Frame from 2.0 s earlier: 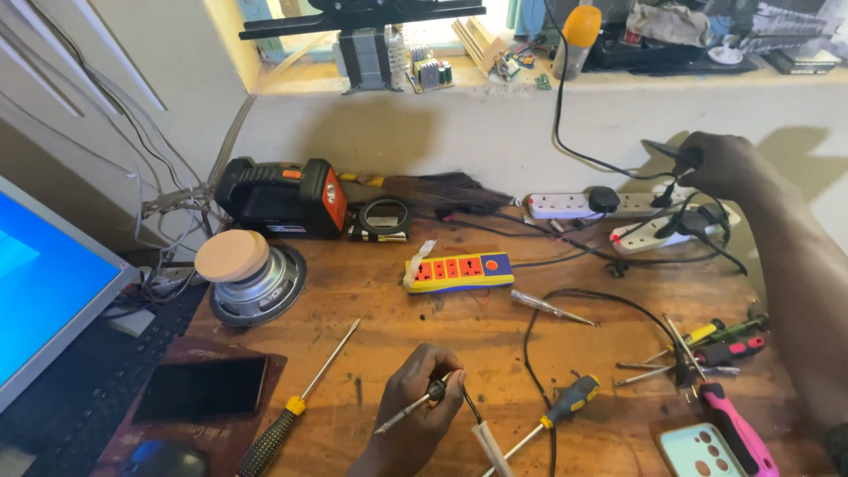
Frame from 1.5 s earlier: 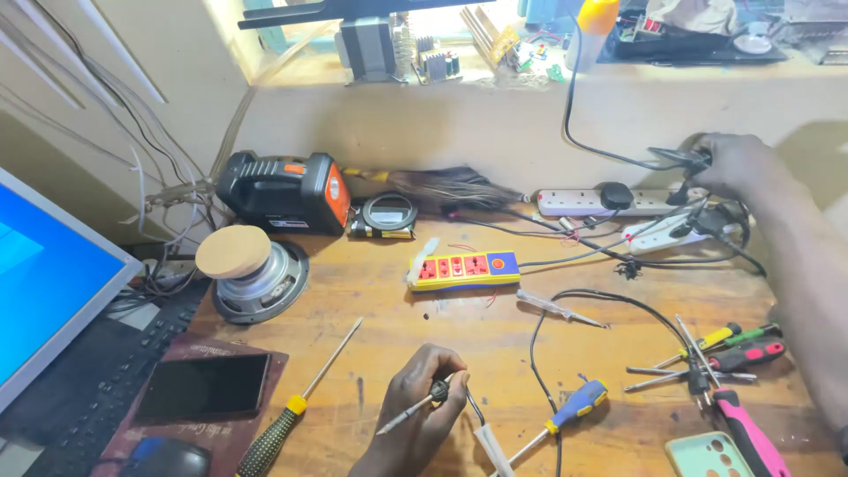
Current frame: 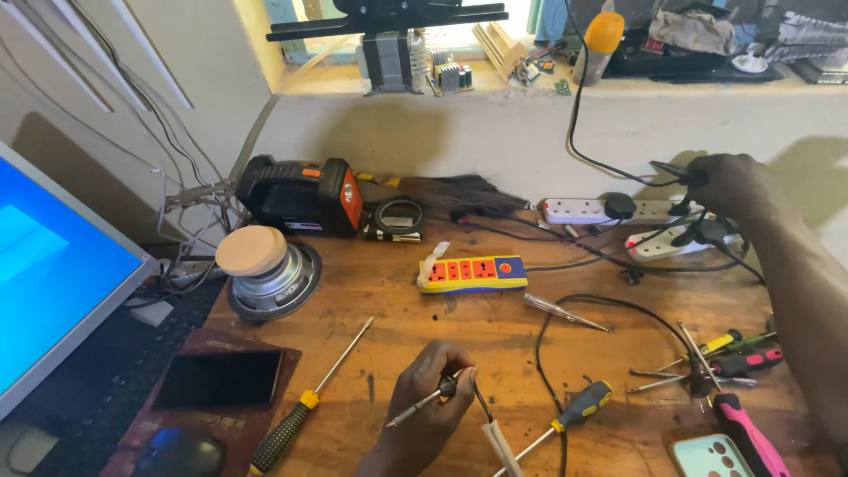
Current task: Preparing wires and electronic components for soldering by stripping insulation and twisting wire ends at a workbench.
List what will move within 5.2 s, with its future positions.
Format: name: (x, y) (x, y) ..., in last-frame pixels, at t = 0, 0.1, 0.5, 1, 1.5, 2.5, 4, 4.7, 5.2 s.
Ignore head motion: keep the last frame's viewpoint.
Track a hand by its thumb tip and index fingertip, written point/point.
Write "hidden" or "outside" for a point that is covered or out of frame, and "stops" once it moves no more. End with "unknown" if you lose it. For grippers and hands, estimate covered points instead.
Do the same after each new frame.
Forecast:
soldering iron with black cord and loose white handle: (445, 388) (445, 387) (445, 388) (445, 386) (446, 388) (484, 381) (625, 237) (626, 239) (612, 241)
left hand: (472, 370)/(466, 376) (472, 370)/(467, 376) (472, 370)/(470, 378) (474, 369)/(469, 375) (473, 371)/(469, 381) (509, 368)/(502, 369) (636, 243)/(628, 229) (636, 246)/(628, 232) (627, 241)/(625, 241)
right hand: (693, 193)/(689, 182) (694, 188)/(687, 181) (690, 184)/(685, 180) (699, 186)/(686, 181) (699, 196)/(684, 183) (699, 196)/(688, 185) (689, 200)/(685, 188) (688, 197)/(693, 187) (672, 173)/(676, 177)

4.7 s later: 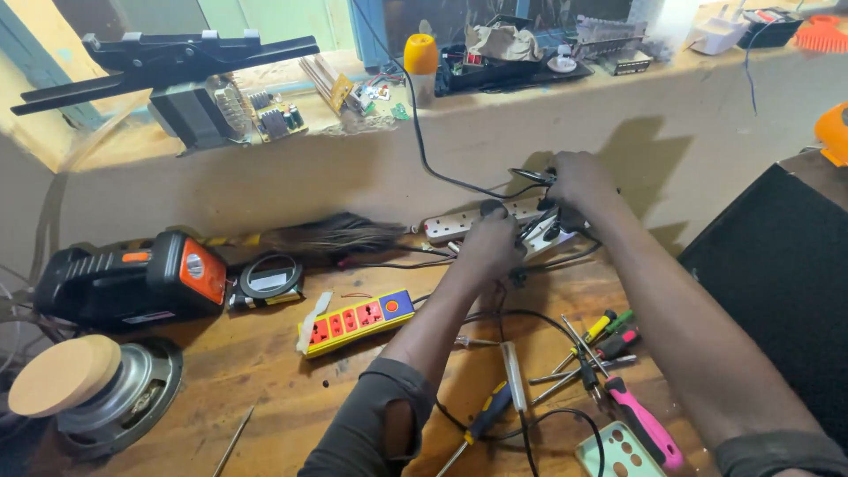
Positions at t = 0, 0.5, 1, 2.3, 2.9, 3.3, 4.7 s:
soldering iron with black cord and loose white handle: (511, 245) (492, 257) (377, 377) outside outside outside (335, 445)
black needle-nose pliers: (543, 178) (545, 169) (467, 330) (399, 440) (401, 434) (396, 442) (406, 421)
left hand: (522, 251)/(513, 237) (505, 255)/(504, 255) (404, 368)/(409, 366) (334, 444)/(330, 464) (333, 451)/(326, 471) (329, 448)/(327, 469) (348, 428)/(356, 430)
right hand: (553, 194)/(557, 183) (528, 180)/(534, 181) (443, 341)/(445, 337) (385, 460)/(416, 463) (383, 465)/(398, 452) (380, 466)/(410, 471) (402, 436)/(405, 424)

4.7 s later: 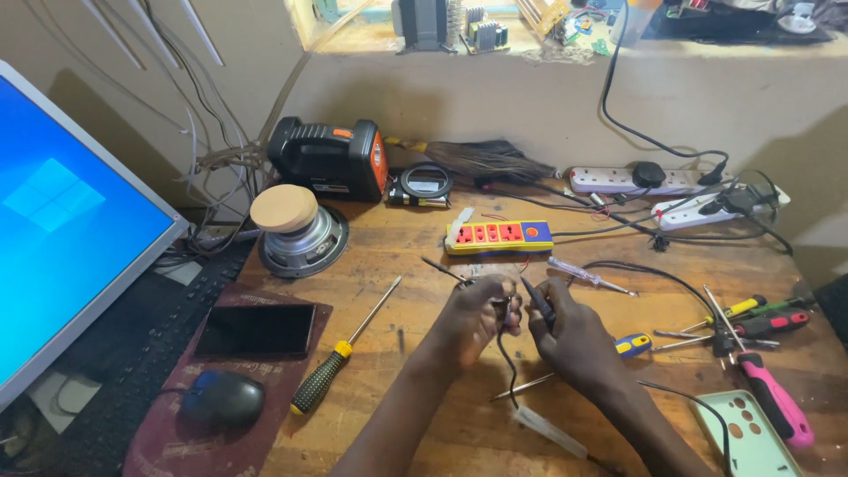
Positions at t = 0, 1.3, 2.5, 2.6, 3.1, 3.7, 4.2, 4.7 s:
soldering iron with black cord and loose white handle: (493, 297) (490, 291) (496, 313) (496, 313) (497, 314) (479, 273) (508, 323) (501, 287)
black needle-nose pliers: (542, 306) (536, 308) (534, 307) (531, 308) (531, 309) (565, 296) (573, 292) (572, 315)
left hand: (508, 286)/(511, 292) (507, 295)/(511, 302) (505, 288)/(500, 294) (508, 288)/(500, 298) (515, 293)/(499, 297) (517, 283)/(518, 284) (524, 293)/(521, 300) (527, 302)/(526, 311)
right hand: (537, 315)/(540, 308) (536, 310)/(534, 296) (519, 323)/(521, 321) (517, 322)/(520, 323) (517, 319)/(528, 324) (533, 289)/(543, 280) (538, 295)/(531, 296) (536, 304)/(539, 305)

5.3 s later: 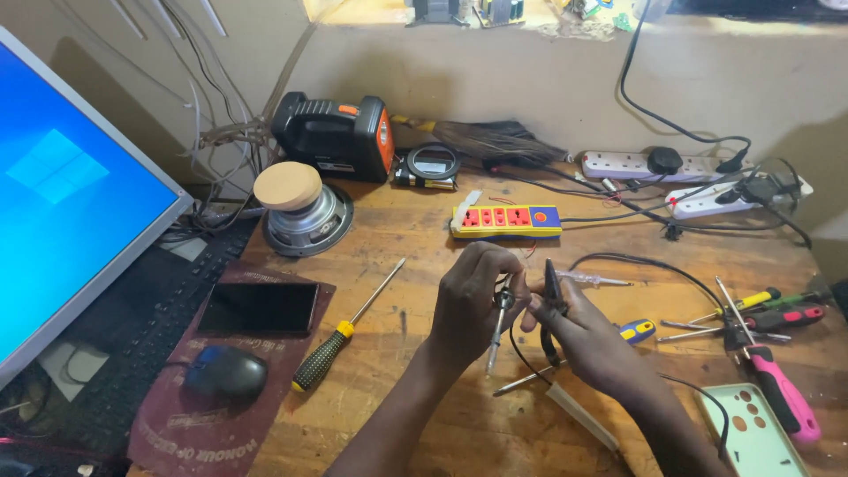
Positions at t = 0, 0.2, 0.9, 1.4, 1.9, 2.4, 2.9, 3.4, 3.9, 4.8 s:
soldering iron with black cord and loose white handle: (504, 299) (511, 310) (511, 307) (510, 307) (512, 307) (509, 308) (503, 290) (494, 301) (514, 323) (498, 289)
black needle-nose pliers: (553, 294) (542, 303) (539, 298) (538, 298) (539, 295) (536, 299) (581, 290) (570, 288) (581, 288) (583, 295)
left hand: (519, 284)/(513, 277) (514, 279)/(515, 288) (522, 280)/(513, 288) (527, 283)/(512, 288) (527, 280)/(512, 289) (524, 276)/(512, 288) (519, 319)/(520, 322) (518, 288)/(517, 287) (532, 293)/(528, 299) (534, 298)/(533, 290)
right hand: (530, 298)/(526, 298) (519, 307)/(537, 316) (520, 304)/(533, 317) (516, 300)/(529, 311) (524, 308)/(535, 309) (521, 310)/(535, 315) (559, 284)/(572, 280) (543, 293)/(534, 286) (547, 293)/(536, 291) (552, 300)/(542, 298)

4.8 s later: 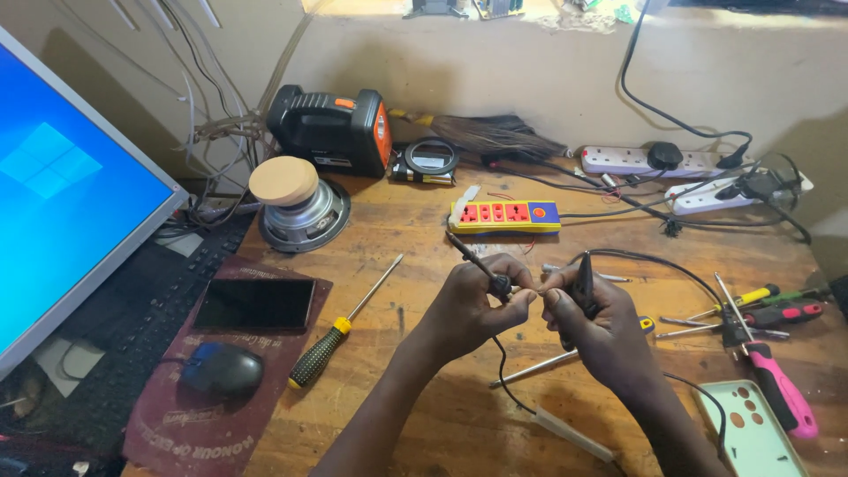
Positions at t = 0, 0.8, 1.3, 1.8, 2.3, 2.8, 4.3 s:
soldering iron with black cord and loose white handle: (498, 284) (499, 283) (501, 280) (504, 277) (521, 312) (517, 283) (500, 292)
black needle-nose pliers: (583, 290) (580, 296) (583, 301) (595, 295) (604, 288) (590, 323) (527, 292)
left hand: (534, 293)/(533, 285) (534, 301)/(532, 296) (535, 307)/(536, 310) (541, 306)/(545, 306) (544, 298)/(534, 299) (538, 303)/(536, 316) (495, 270)/(498, 269)
right hand: (552, 295)/(541, 293) (553, 298)/(542, 298) (555, 302)/(544, 303) (566, 298)/(551, 298) (563, 296)/(553, 296) (556, 314)/(562, 308) (519, 315)/(503, 280)

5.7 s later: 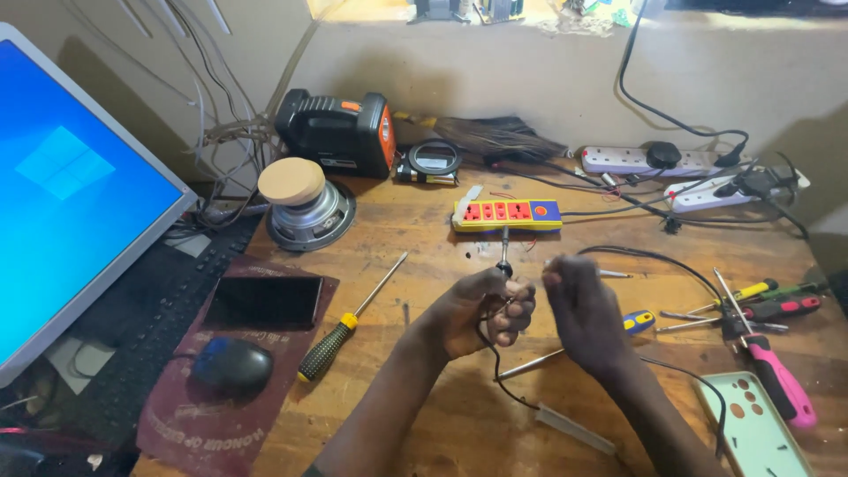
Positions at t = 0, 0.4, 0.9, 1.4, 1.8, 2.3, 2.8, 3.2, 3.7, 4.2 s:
soldering iron with black cord and loose white handle: (505, 270) (501, 288) (524, 314) (501, 272) (508, 279) (501, 273) (499, 274) (497, 273) (495, 268) (498, 265)
black needle-nose pliers: (570, 285) (568, 277) (572, 273) (593, 284) (591, 292) (589, 279) (588, 279) (584, 287) (573, 278) (584, 275)
left hand: (516, 289)/(516, 294) (527, 284)/(524, 284) (536, 294)/(534, 294) (537, 281)/(542, 278) (542, 299)/(546, 298) (528, 280)/(529, 271) (535, 275)/(537, 273) (536, 270)/(543, 278) (530, 260)/(538, 263) (516, 255)/(532, 270)
right hand: (551, 276)/(554, 271) (548, 284)/(539, 283) (549, 289)/(537, 288) (557, 290)/(550, 285) (557, 293)/(550, 285) (560, 283)/(553, 280) (554, 283)/(547, 279) (553, 275)/(550, 271) (540, 294)/(540, 282) (549, 286)/(541, 281)

